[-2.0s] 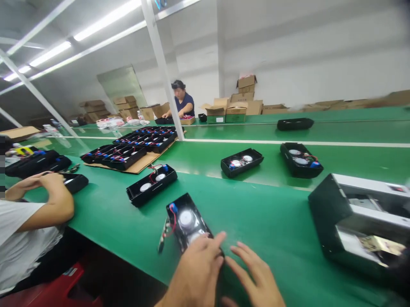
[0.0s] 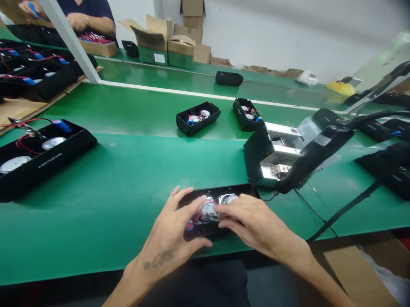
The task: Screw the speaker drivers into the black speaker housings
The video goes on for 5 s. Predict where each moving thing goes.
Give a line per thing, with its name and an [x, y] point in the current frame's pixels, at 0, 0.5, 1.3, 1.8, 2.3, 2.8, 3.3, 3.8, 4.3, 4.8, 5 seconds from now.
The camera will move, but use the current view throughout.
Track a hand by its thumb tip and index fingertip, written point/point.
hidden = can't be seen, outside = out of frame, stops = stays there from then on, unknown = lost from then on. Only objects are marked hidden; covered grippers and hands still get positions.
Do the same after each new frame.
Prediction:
black speaker housing with two drivers: [217, 210] [221, 211] [219, 209] [220, 210] [220, 207] [220, 202] [218, 195] [217, 199] [217, 199] [217, 202] [220, 204]
left hand: [209, 240]/[204, 196] [199, 228]/[217, 211] [205, 224]/[218, 209] [205, 224]/[217, 210] [207, 225]/[215, 210] [209, 226]/[214, 201] [212, 211]/[210, 188] [212, 215]/[209, 191] [211, 213]/[209, 191] [212, 217]/[210, 194] [208, 226]/[209, 209]
right hand: [224, 220]/[214, 213] [222, 226]/[208, 233] [225, 226]/[214, 231] [224, 234]/[210, 232] [224, 231]/[210, 232] [219, 221]/[210, 213] [215, 211]/[212, 201] [216, 214]/[213, 203] [214, 216]/[211, 202] [212, 218]/[212, 207] [230, 208]/[221, 196]

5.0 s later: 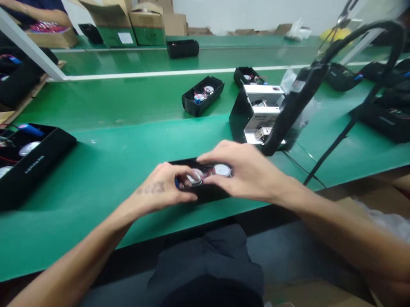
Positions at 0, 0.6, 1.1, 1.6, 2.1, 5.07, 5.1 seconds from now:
black electric screwdriver: [295, 107] [308, 116] [378, 62] [403, 111] [385, 115] outside outside
left hand: [196, 198]/[196, 184] [191, 201]/[199, 201] [199, 197]/[198, 192] [200, 194]/[203, 194] [200, 193]/[204, 194] [204, 193]/[202, 192] [203, 193]/[202, 192]
right hand: [209, 176]/[200, 166] [271, 126]/[282, 121] [305, 82]/[326, 67] [284, 143]/[317, 101] [272, 144]/[302, 105] [346, 79]/[393, 49] [360, 64]/[409, 38]

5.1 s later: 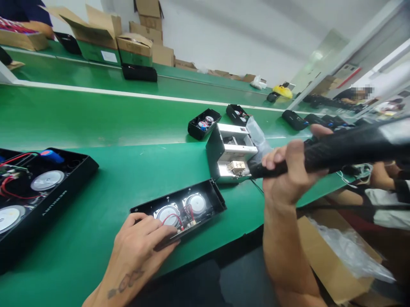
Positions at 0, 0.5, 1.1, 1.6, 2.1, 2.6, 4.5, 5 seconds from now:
black speaker housing with two drivers: [181, 212] [180, 215] [173, 216] [172, 216] [173, 217] [172, 216] stops
black electric screwdriver: [340, 151] [303, 168] [232, 203] [243, 213] [250, 215] [257, 213] hidden hidden
left hand: [174, 232]/[172, 232] [172, 233]/[174, 221] [175, 231]/[174, 223] [176, 231]/[179, 231] [176, 231]/[180, 226] [175, 231]/[181, 225] [167, 230]/[172, 230] [167, 230]/[170, 233]
right hand: [288, 140]/[311, 129] [252, 171]/[267, 148] [169, 224]/[179, 186] [208, 215]/[226, 180] stops

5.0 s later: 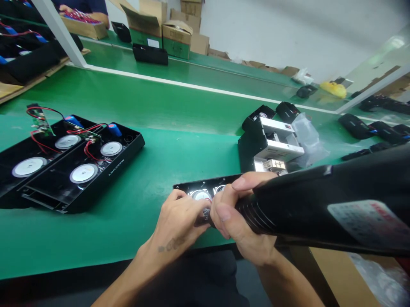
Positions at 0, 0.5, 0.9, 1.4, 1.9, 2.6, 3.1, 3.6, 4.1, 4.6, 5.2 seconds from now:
black speaker housing with two drivers: [210, 198] [205, 198] [219, 191] [202, 140] [204, 99] stops
black speaker housing with two drivers: [95, 167] [95, 167] [95, 167] [95, 167] [95, 167] [95, 167] [95, 167] [162, 201] [201, 203] [210, 205] [210, 210]
black electric screwdriver: hidden [284, 205] [335, 176] [304, 154] stops
left hand: [204, 211]/[207, 214] [209, 214]/[199, 220] [213, 176]/[197, 181] [198, 121]/[187, 131] [206, 126]/[206, 115] [179, 241]/[164, 211] [119, 254]/[118, 229] [197, 228]/[199, 218] [119, 241]/[120, 232] [185, 228]/[188, 194] [191, 235]/[192, 229]

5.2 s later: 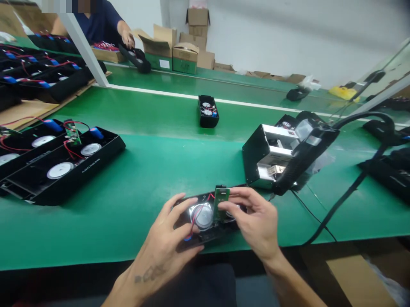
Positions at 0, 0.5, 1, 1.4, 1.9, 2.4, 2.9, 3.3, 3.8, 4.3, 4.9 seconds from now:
black speaker housing with two drivers: [215, 215] [217, 211] [217, 215] [219, 212] [208, 192] [209, 192] [207, 191] [201, 190] [207, 208] [198, 210] [201, 208]
black electric screwdriver: [306, 160] [306, 160] [306, 160] [306, 160] [306, 160] [306, 160] [306, 160] [306, 160] [306, 160] [363, 169] [406, 142]
left hand: [195, 238]/[196, 231] [197, 235]/[206, 221] [198, 228]/[206, 226] [202, 228]/[206, 226] [204, 215]/[194, 199] [205, 211]/[195, 199] [206, 208]/[194, 200] [207, 207]/[194, 201] [201, 227]/[203, 228] [195, 225]/[199, 226] [199, 224]/[200, 225]
right hand: [221, 202]/[223, 194] [227, 224]/[215, 228] [227, 230]/[212, 235] [223, 235]/[209, 230] [211, 208]/[208, 198] [208, 210]/[211, 200] [207, 210]/[210, 199] [204, 208]/[207, 198] [311, 176]/[327, 165] [319, 171]/[325, 158] [321, 163]/[331, 137]

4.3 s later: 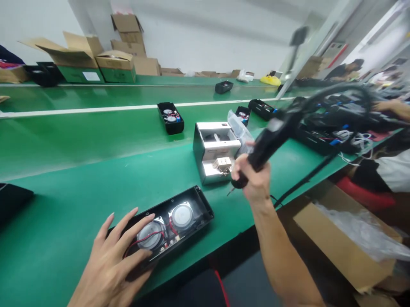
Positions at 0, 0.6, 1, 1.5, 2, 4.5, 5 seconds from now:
black speaker housing with two drivers: [168, 227] [169, 226] [167, 225] [166, 225] [169, 224] [126, 150] [102, 125]
black electric screwdriver: [266, 147] [269, 121] [246, 191] [283, 163] [316, 139] [250, 167] [225, 157]
left hand: [148, 254]/[152, 253] [151, 252]/[153, 252] [154, 252]/[157, 251] [155, 252]/[157, 251] [155, 247]/[154, 250] [130, 159]/[127, 163] [19, 219]/[10, 196]
right hand: [237, 158]/[244, 143] [220, 155]/[231, 126] [184, 225]/[197, 184] unknown

